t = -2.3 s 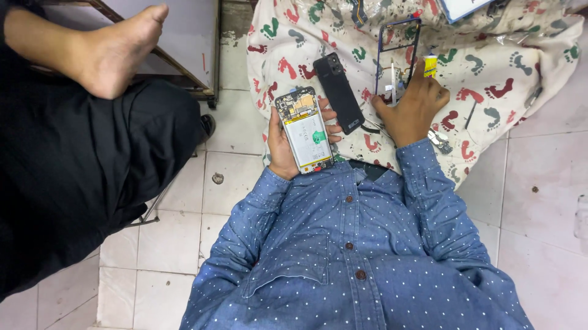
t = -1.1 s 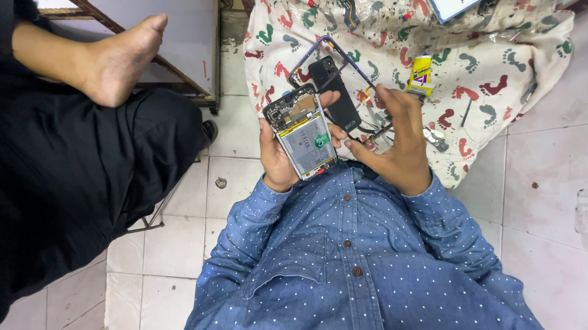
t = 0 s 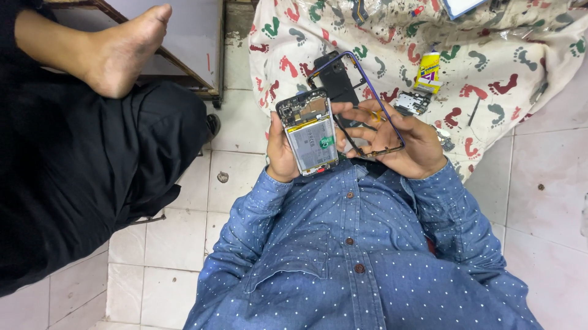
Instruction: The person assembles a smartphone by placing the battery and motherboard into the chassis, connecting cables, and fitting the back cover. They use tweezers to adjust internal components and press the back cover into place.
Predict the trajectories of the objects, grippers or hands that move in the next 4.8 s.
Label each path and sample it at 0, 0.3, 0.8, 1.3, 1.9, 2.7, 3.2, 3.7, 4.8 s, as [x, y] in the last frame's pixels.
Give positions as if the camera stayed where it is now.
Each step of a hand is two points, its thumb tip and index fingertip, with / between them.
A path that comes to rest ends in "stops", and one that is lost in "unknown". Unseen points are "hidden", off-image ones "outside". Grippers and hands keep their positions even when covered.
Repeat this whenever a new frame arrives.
open smartphone body with battery: [308, 133] [310, 129] [308, 126] [311, 127] [313, 128] [326, 134] [334, 138] stops
purple phone frame: [356, 104] [358, 102] [355, 107] [351, 112] [356, 126] [341, 120] [349, 127] stops
left hand: [268, 111]/[345, 107] [270, 106]/[330, 90] [272, 105]/[322, 91] [273, 105]/[323, 90] [278, 104]/[325, 90] [298, 109]/[338, 94] [311, 112]/[351, 103] [309, 112]/[347, 99] [313, 114]/[340, 100]
right hand: [397, 117]/[360, 106] [398, 123]/[375, 136] [389, 139]/[369, 102] [375, 146]/[361, 115] [385, 146]/[356, 130] [353, 155]/[341, 122] [358, 165]/[341, 118] [358, 167]/[336, 124] [345, 168]/[335, 126]

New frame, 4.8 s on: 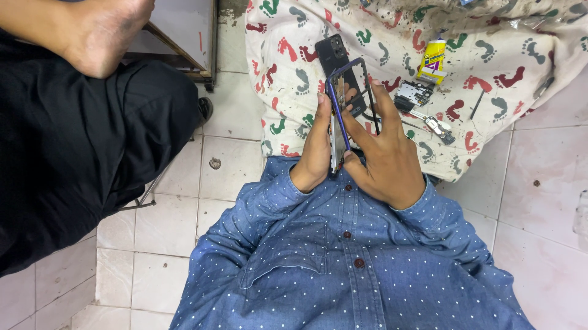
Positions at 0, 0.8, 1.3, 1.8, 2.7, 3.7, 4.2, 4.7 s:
open smartphone body with battery: [338, 124] [341, 121] [340, 121] [340, 121] [305, 106] [312, 100] [311, 107] [309, 113]
purple phone frame: [353, 110] [349, 112] [345, 112] [345, 114] [305, 105] [312, 100] [312, 107] [310, 113]
small black and silver speaker module: [440, 130] [440, 130] [440, 130] [440, 130] [441, 128] [367, 147] [358, 149] [358, 153]
left hand: [318, 97]/[345, 82] [318, 98]/[357, 83] [317, 98]/[352, 83] [307, 97]/[353, 85] [256, 87]/[321, 64] [252, 91]/[320, 57] [246, 108]/[313, 63] [243, 126]/[310, 71]
right hand: [349, 155]/[342, 110] [345, 157]/[344, 110] [341, 157]/[340, 113] [331, 157]/[340, 113] [445, 132]/[448, 127] [371, 151]/[381, 127] [368, 152]/[382, 133] [364, 152]/[383, 132]

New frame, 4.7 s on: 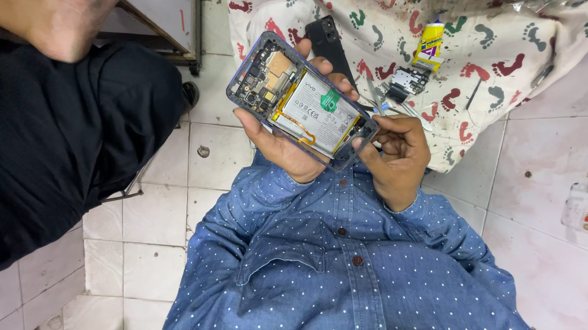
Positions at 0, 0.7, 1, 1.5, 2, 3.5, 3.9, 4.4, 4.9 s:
open smartphone body with battery: [302, 101] [302, 106] [300, 102] [301, 103] [302, 103] [266, 88] stops
purple phone frame: [303, 101] [303, 108] [302, 104] [302, 105] [303, 104] [266, 88] stops
small black and silver speaker module: [355, 143] [358, 143] [354, 143] [353, 144] [353, 145] [399, 112] [381, 111] [400, 107] [407, 64]
left hand: [230, 115]/[303, 53] [229, 131]/[310, 62] [228, 118]/[304, 57] [230, 117]/[306, 61] [231, 113]/[308, 58] [197, 94]/[259, 38] [199, 95]/[261, 39] [197, 98]/[262, 41] [201, 100]/[264, 43]
right hand: [361, 142]/[381, 120] [361, 146]/[381, 124] [363, 147]/[383, 125] [362, 148]/[380, 128] [359, 147]/[377, 126] [437, 113]/[394, 93] [425, 115]/[388, 101] [386, 135]/[373, 129] [392, 99]/[384, 85]

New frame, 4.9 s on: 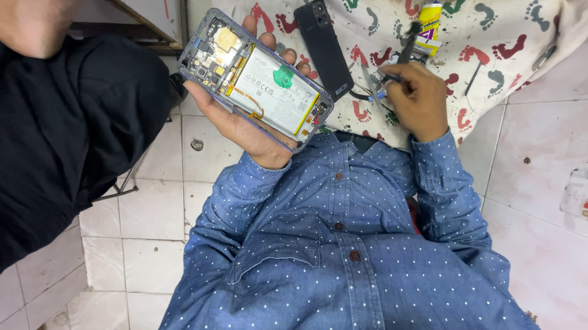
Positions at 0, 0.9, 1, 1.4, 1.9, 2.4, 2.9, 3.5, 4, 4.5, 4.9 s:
open smartphone body with battery: [256, 80] [254, 80] [253, 80] [253, 80] [254, 82] [258, 84] [301, 102] [352, 157] [354, 157] [354, 151] [354, 147]
purple phone frame: [256, 81] [254, 81] [253, 81] [253, 81] [254, 83] [258, 85] [304, 105] [355, 170] [357, 172] [354, 165] [358, 152]
black and silver motherboard cover: [404, 67] [401, 69] [403, 69] [413, 65] [394, 103] [392, 108] [415, 94] [409, 92] [437, 82] [425, 105] [452, 103]
small black and silver speaker module: [408, 46] [386, 33] stops
left hand: [184, 91]/[250, 27] [182, 91]/[248, 30] [182, 93]/[246, 30] [179, 91]/[249, 27] [177, 95]/[251, 28] [182, 98]/[258, 31] [240, 107]/[322, 55] [305, 165]/[388, 140] [315, 163]/[392, 144] [312, 148]/[389, 138] [316, 126]/[383, 130]
right hand: [391, 84]/[383, 69] [400, 84]/[417, 50] [402, 86]/[418, 51] [411, 85]/[427, 50] [396, 113]/[405, 78] [411, 101]/[413, 90] [427, 90]/[429, 82] [408, 97]/[405, 60] [475, 88]/[488, 58] [453, 110]/[468, 89] [482, 110]/[501, 89]

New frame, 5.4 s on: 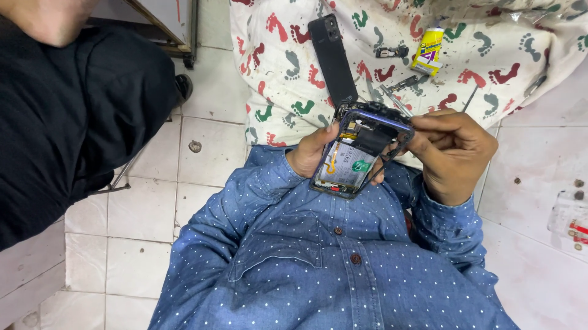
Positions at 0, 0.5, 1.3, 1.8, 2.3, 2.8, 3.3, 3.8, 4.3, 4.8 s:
open smartphone body with battery: [355, 150] [354, 146] [356, 145] [287, 99] [279, 97] [281, 89] [284, 86] [293, 92] [290, 93] [289, 96]
purple phone frame: [362, 153] [363, 151] [365, 149] [286, 97] [278, 94] [280, 85] [284, 81] [293, 87] stops
black and silver motherboard cover: [379, 126] [370, 127] [374, 124] [278, 63] [267, 63] [263, 56] [255, 57] [266, 61] [263, 62] [261, 66]
thin black bottom cover plate: [403, 83] [403, 83] [403, 83] [403, 83] [403, 86] [422, 84] [355, 118] [341, 131] [336, 129] [335, 130]
left hand: [333, 125]/[383, 144] [338, 123]/[382, 143] [346, 116]/[386, 141] [235, 75]/[305, 61] [224, 79]/[292, 59] [220, 77]/[297, 54] [224, 81]/[274, 38] [234, 87]/[285, 48] [233, 92]/[288, 50] [232, 100]/[281, 50]
right hand: [409, 132]/[418, 123] [396, 125]/[400, 117] [372, 117]/[390, 83] [428, 104]/[433, 95] [413, 94]/[410, 81] [419, 99]/[424, 90] [354, 130]/[356, 129] [344, 144]/[349, 139] [330, 146]/[350, 103] [329, 147]/[347, 101]

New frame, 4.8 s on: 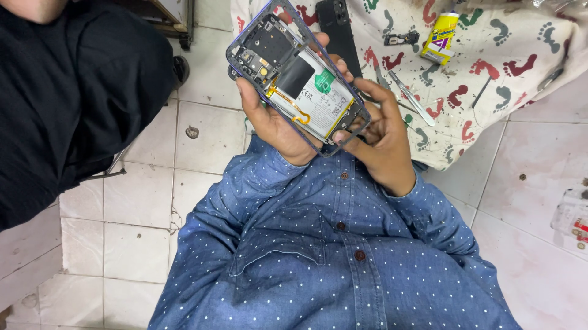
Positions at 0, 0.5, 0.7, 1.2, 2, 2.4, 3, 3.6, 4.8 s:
open smartphone body with battery: [296, 82] [303, 89] [302, 88] [305, 91] [304, 95] [301, 94] [302, 92] [305, 87] [355, 146]
purple phone frame: [299, 75] [307, 85] [307, 85] [309, 89] [307, 94] [305, 93] [304, 91] [305, 87] [357, 147]
black and silver motherboard cover: [266, 48] [278, 59] [277, 58] [279, 63] [277, 67] [274, 67] [275, 64] [273, 57] [364, 133]
thin black bottom cover plate: [346, 122] [350, 132] [349, 133] [353, 131] [351, 138] [353, 134] [348, 138] [349, 134] hidden
left hand: [233, 85]/[289, 30] [240, 92]/[293, 33] [239, 93]/[292, 34] [242, 100]/[299, 41] [241, 106]/[302, 46] [238, 109]/[294, 45] [237, 103]/[293, 42] [242, 99]/[301, 40] [339, 141]/[381, 142]
right hand: [337, 138]/[357, 89] [356, 122]/[353, 111] [348, 133]/[354, 106] [340, 144]/[350, 112] [357, 132]/[354, 115] [340, 149]/[352, 107] [354, 137]/[352, 106] [366, 124]/[352, 101] [405, 121]/[389, 109]

